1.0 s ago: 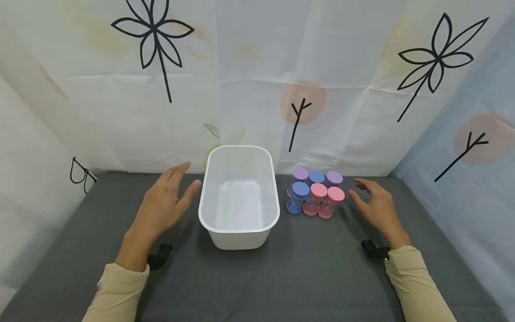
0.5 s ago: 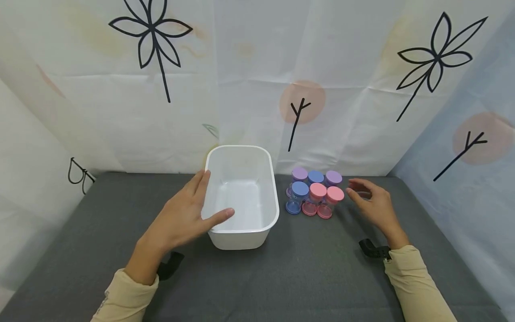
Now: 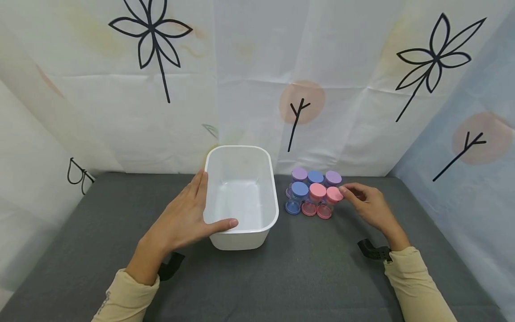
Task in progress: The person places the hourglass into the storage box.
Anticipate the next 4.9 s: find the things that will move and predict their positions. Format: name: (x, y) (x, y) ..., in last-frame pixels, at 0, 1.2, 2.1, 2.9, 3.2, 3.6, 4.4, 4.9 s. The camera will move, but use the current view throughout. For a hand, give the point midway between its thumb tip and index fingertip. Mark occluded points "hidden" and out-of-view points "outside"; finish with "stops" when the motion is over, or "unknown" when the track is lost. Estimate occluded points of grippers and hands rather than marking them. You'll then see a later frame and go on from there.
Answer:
pink hourglass: (330, 202) (337, 201) (304, 168) (227, 157) (216, 159) (217, 170) (221, 171) (223, 173)
right hand: (341, 189) (336, 197) (302, 161) (217, 148) (207, 150) (209, 163) (212, 165) (216, 169)

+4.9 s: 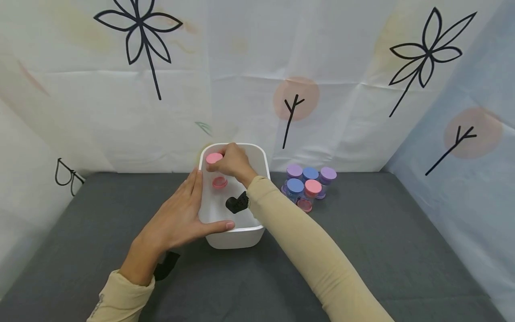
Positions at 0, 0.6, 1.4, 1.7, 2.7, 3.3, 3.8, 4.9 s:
right hand: (209, 167) (211, 171) (214, 176) (213, 177) (213, 158) (241, 151) (286, 166) (332, 169)

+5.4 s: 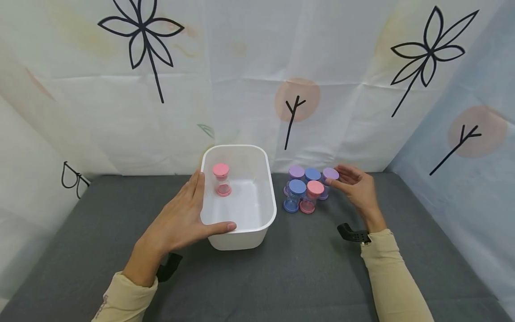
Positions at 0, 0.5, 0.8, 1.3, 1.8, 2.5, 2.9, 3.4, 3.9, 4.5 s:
purple hourglass: (327, 183) (327, 183) (328, 184) (339, 172) (337, 169) (311, 179) (285, 186) (246, 170) (224, 155) (220, 169)
right hand: (333, 173) (328, 175) (329, 173) (341, 164) (340, 159) (313, 171) (284, 179) (241, 159) (216, 143) (210, 157)

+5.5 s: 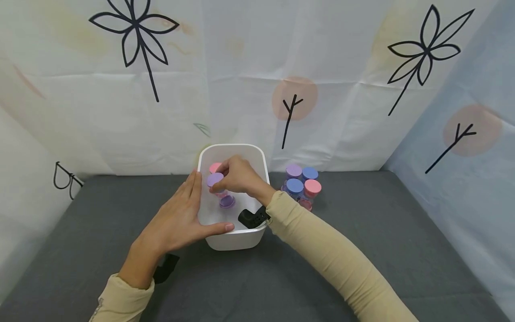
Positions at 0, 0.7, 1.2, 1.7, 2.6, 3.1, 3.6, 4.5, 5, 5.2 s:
right hand: (210, 186) (212, 189) (212, 187) (212, 179) (245, 159) (286, 169) (307, 175) (322, 179) (315, 186) (314, 187)

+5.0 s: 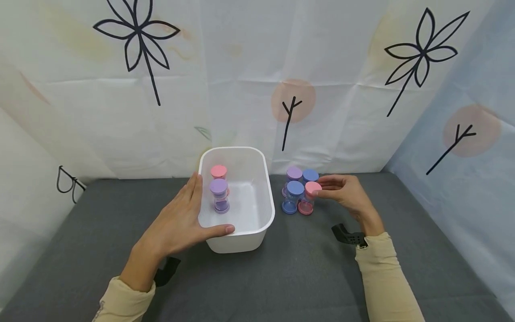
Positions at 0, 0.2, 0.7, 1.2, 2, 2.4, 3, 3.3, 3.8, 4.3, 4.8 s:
pink hourglass: (309, 198) (309, 198) (309, 198) (308, 198) (315, 187) (313, 185) (283, 183) (237, 192) (220, 205) (220, 209) (221, 213)
right hand: (316, 187) (314, 189) (310, 191) (308, 193) (319, 179) (320, 175) (287, 169) (233, 179) (211, 196) (213, 205) (215, 208)

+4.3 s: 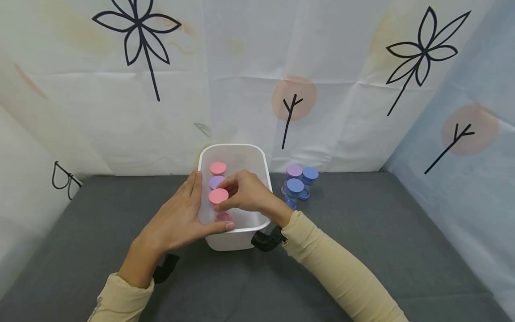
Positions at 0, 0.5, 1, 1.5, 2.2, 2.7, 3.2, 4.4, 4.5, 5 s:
blue hourglass: (292, 194) (292, 194) (292, 194) (292, 194) (292, 194) (292, 195) (293, 194) (256, 182) (244, 189) (227, 196)
right hand: (213, 202) (215, 206) (215, 204) (215, 190) (286, 169) (293, 185) (294, 186) (269, 178) (255, 185) (235, 193)

